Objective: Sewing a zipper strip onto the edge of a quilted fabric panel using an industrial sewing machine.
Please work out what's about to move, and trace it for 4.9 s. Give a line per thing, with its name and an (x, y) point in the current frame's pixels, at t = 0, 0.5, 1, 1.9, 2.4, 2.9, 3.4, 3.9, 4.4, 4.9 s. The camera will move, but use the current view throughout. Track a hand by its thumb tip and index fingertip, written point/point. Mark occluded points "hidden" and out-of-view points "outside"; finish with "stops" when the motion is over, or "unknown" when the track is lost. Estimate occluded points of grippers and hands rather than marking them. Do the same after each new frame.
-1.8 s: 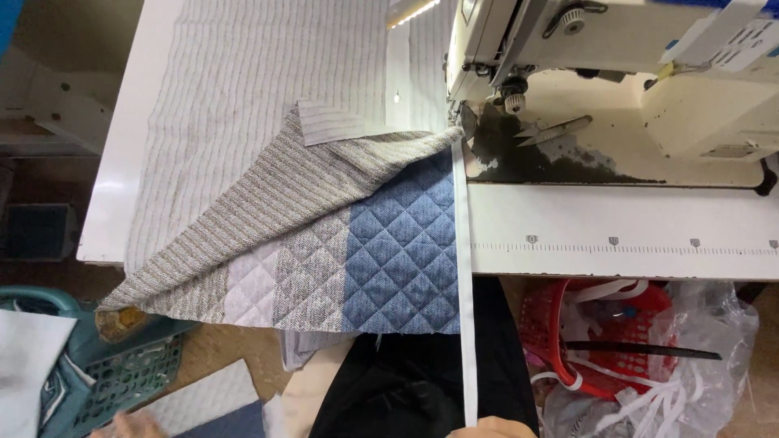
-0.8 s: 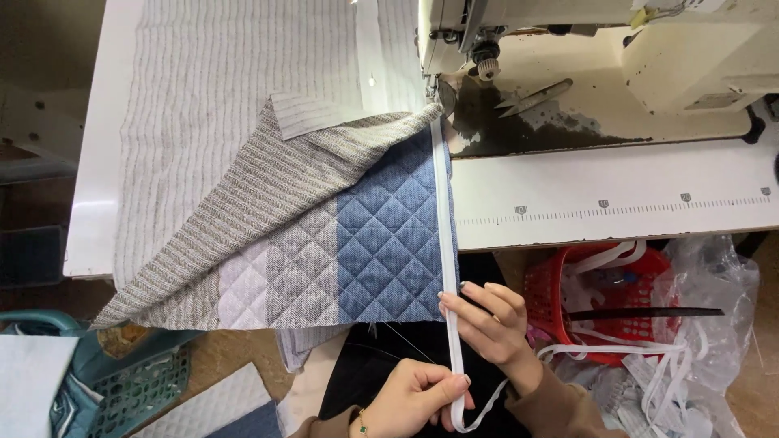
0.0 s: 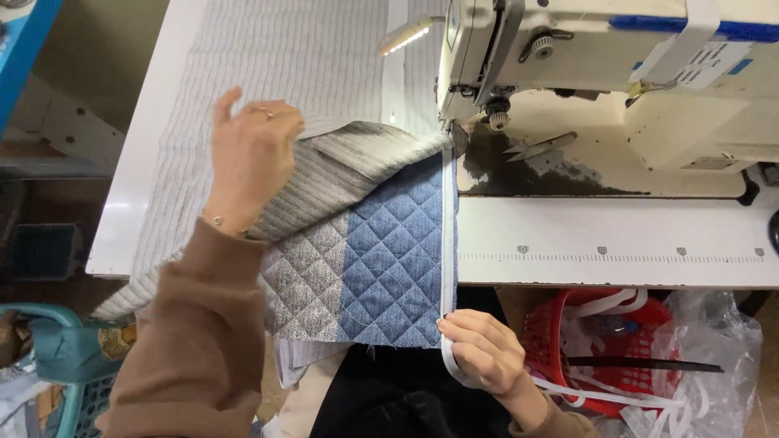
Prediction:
gray striped and quilted fabric panel: (310, 183) (312, 180) (311, 182) (293, 153) (299, 140) (299, 94) (299, 83) (309, 80) (307, 85) (306, 89)
long white zipper strip: (448, 262) (449, 259) (546, 361) (552, 370) (549, 289) (458, 222) (464, 206) stops
metal thread snips: (543, 146) (543, 146) (543, 146) (543, 146) (543, 146) hidden hidden hidden (467, 161) (457, 149)
left hand: (297, 122)/(302, 128) (329, 113)/(327, 116) (430, 320)/(444, 308) (438, 116)/(440, 89) (435, 93)/(432, 78) (444, 42)/(428, 20) (441, 2)/outside (429, 150)/(419, 144) (426, 138)/(429, 139) (445, 167)/(434, 142)
right hand: (451, 346)/(453, 343) (440, 341)/(437, 335) (442, 337)/(450, 340) (444, 342)/(444, 335) (443, 290)/(440, 290) (446, 198)/(442, 200) (448, 185)/(441, 157) (557, 180)/(536, 156) (474, 168)/(456, 147) (468, 149)/(454, 140)

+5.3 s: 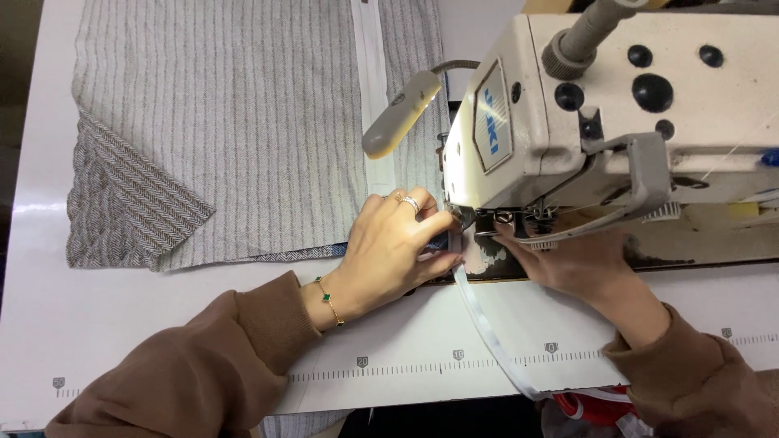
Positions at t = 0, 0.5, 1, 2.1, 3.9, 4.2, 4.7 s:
gray striped and quilted fabric panel: (262, 134) (254, 133) (250, 124) (258, 105) (219, 294) (221, 294) (203, 352)
long white zipper strip: (477, 319) (477, 317) (481, 324) (495, 264) stops
metal thread snips: (487, 235) hidden hidden hidden (579, 206) stops
left hand: (458, 254)/(443, 230) (448, 255)/(445, 236) (351, 255)/(380, 201) (101, 139)/(83, 104) outside outside outside
right hand: (500, 239)/(508, 208) (472, 250)/(459, 234) (459, 255)/(456, 256) (516, 224)/(521, 205) outside (501, 353)/(488, 316) (445, 326)/(476, 329)

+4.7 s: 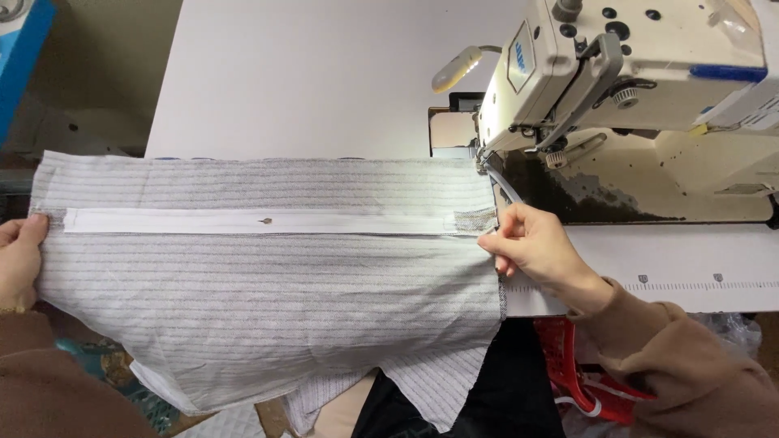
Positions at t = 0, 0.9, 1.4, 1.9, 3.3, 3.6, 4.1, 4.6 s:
gray striped and quilted fabric panel: (274, 274) (303, 243) (307, 231) (298, 228) (317, 219) (311, 221) (328, 186) (323, 177)
long white zipper strip: (508, 189) (508, 189) (538, 239) (579, 230) (528, 271) (519, 273) (513, 271) (511, 272)
left hand: (41, 211)/(47, 223) (472, 225)/(466, 221) (476, 217)/(472, 218) (473, 217)/(468, 213) (503, 228)/(492, 222) (474, 174)/(479, 170) (465, 181)/(478, 172) (468, 174)/(480, 164)
right hand: (476, 240)/(501, 237) (523, 268)/(506, 264) (540, 227)/(535, 230) (551, 217)/(542, 193) (515, 193)/(501, 187) (487, 198)/(484, 179) (484, 221)/(479, 185) (485, 222)/(483, 188)

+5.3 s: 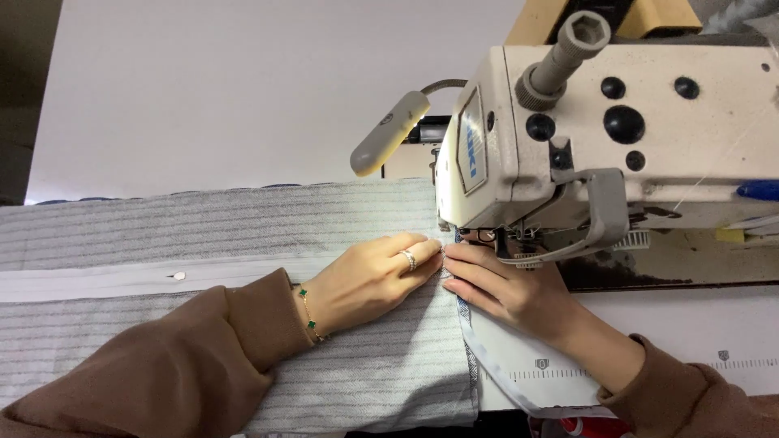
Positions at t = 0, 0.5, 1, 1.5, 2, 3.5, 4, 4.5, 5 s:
gray striped and quilted fabric panel: (231, 268) (232, 242) (234, 242) (210, 396) (208, 413) (219, 405) (231, 389) outside outside
long white zipper strip: (487, 359) (487, 352) (498, 352) (517, 344) (496, 421) outside outside outside outside
left hand: (428, 273)/(429, 269) (423, 255)/(431, 250) (416, 279)/(415, 271) outside outside (115, 405)/(119, 404) outside outside outside/(344, 419)
right hand: (453, 283)/(445, 269) (452, 262)/(443, 244) (473, 265)/(460, 249) (556, 407)/(570, 409) outside outside outside outside outside

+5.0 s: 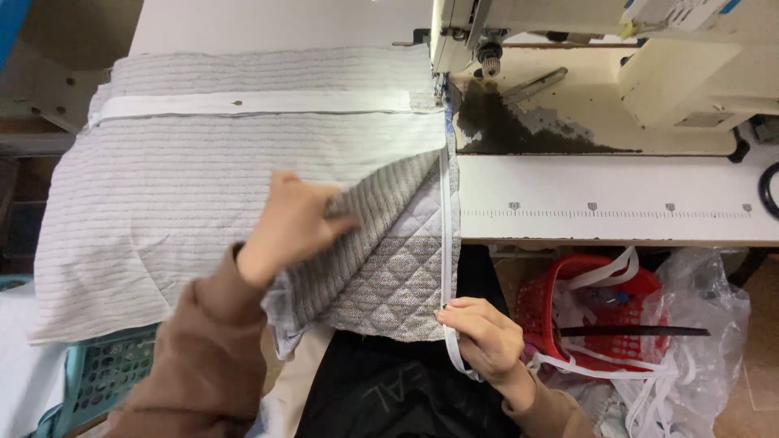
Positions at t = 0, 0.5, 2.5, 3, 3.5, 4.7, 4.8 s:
gray striped and quilted fabric panel: (250, 189) (261, 191) (259, 170) (272, 137) (295, 69) (274, 13) (279, 15)
long white zipper strip: (447, 255) (535, 350) hidden hidden hidden (455, 164) (460, 164)
left hand: (375, 232)/(353, 205) (437, 338)/(447, 332) (447, 76)/(431, 61) (445, 71)/(440, 51) (458, 41)/(439, 24) (415, 125)/(423, 89) (428, 158)/(427, 106)

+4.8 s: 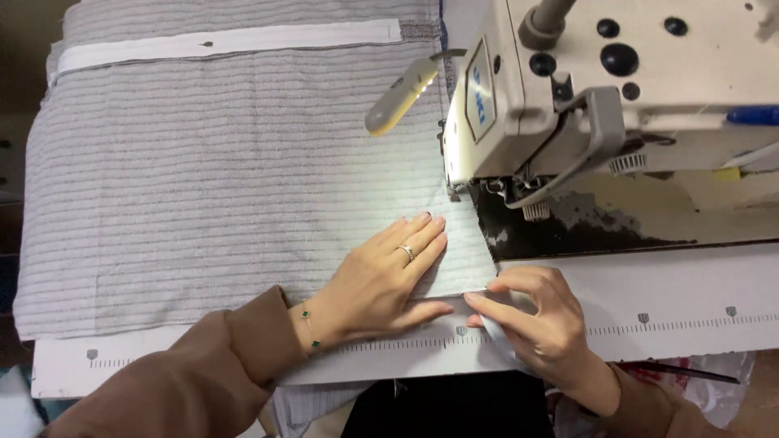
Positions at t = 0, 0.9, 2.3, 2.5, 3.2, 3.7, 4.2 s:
gray striped and quilted fabric panel: (243, 164) (264, 187) (245, 188) (241, 189) (252, 191) (239, 190) (242, 161)
long white zipper strip: (499, 341) (491, 344) (477, 343) (474, 341) (474, 345) (494, 363) (478, 342)
metal thread snips: hidden hidden (485, 276) (477, 272) (510, 275) (604, 232) hidden
left hand: (452, 312)/(445, 238) (454, 272)/(460, 267) (463, 299)/(463, 257) (461, 301)/(463, 258) (460, 298)/(461, 259) (461, 321)/(466, 324) (445, 168)/(438, 141)
right hand: (471, 313)/(472, 294) (506, 332)/(485, 324) (485, 290)/(491, 259) (482, 281)/(493, 267) (496, 281)/(515, 276) (459, 293)/(450, 276) (453, 292)/(448, 280)

